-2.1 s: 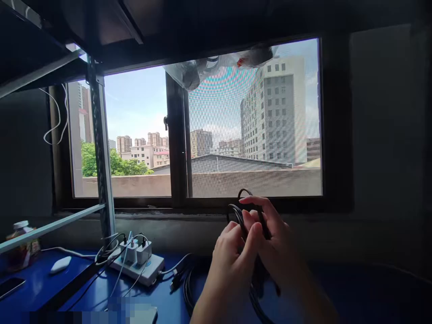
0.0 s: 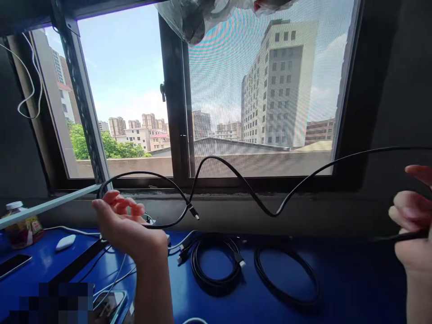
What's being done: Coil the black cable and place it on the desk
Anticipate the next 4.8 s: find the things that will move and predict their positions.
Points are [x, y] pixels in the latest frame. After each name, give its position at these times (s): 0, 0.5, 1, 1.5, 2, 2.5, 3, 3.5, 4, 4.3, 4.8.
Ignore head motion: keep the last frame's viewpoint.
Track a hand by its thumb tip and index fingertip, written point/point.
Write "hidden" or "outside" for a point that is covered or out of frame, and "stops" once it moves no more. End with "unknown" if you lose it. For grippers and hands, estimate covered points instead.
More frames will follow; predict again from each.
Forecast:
black cable: [250, 189] [233, 196] [225, 213] [243, 203] [246, 198] [226, 198] [240, 203] [257, 222] [250, 200] [243, 214] [247, 226]
left hand: [93, 203]/[117, 195] [157, 180]/[182, 212] [183, 179]/[183, 218] [183, 177]/[186, 248] [201, 174]/[212, 189] [139, 179]/[162, 204] [153, 180]/[163, 189] [236, 188]/[256, 212] [177, 168]/[206, 173] [208, 171]/[230, 182] [208, 173]/[212, 222]
right hand: outside/[421, 147] [260, 191]/[277, 167] [226, 211]/[241, 183] [258, 187]/[273, 165] [265, 184]/[281, 163] [263, 192]/[266, 172] [270, 184]/[280, 164] [272, 194]/[251, 186] [295, 180]/[277, 182] [240, 214]/[238, 206] [242, 216]/[241, 209]

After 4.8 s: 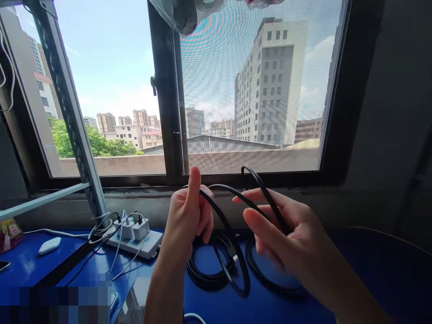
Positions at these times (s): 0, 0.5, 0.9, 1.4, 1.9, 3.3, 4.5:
black cable: [240, 221] [241, 229] [252, 225] [268, 209] [238, 216] [268, 185] [238, 206]
left hand: [200, 168]/[204, 219] [223, 180]/[224, 216] [241, 207]/[223, 169] [224, 180]/[221, 207] [206, 182]/[196, 205] [243, 201]/[253, 198] [212, 180]/[222, 194]
right hand: [235, 211]/[234, 204] [244, 204]/[238, 215] [251, 206]/[243, 190] [271, 186]/[273, 170] [240, 206]/[237, 189] unknown

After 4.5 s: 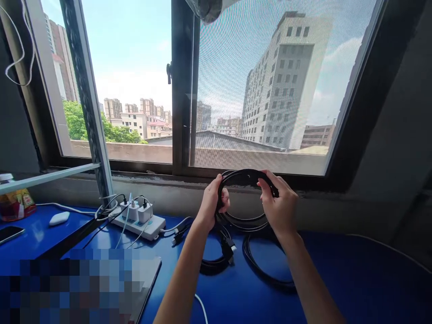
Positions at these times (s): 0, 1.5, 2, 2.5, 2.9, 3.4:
black cable: [244, 198] [235, 198] [234, 215] [214, 230] [211, 240] [212, 240]
left hand: [222, 171]/[230, 185] [207, 169]/[206, 196] [219, 176]/[213, 198] [202, 215]/[200, 217] [195, 236]/[195, 229] [200, 230]/[193, 225]
right hand: [259, 178]/[257, 171] [250, 178]/[252, 204] [235, 189]/[235, 179] [223, 212]/[222, 205] [218, 222]/[219, 220] [218, 221]/[219, 218]

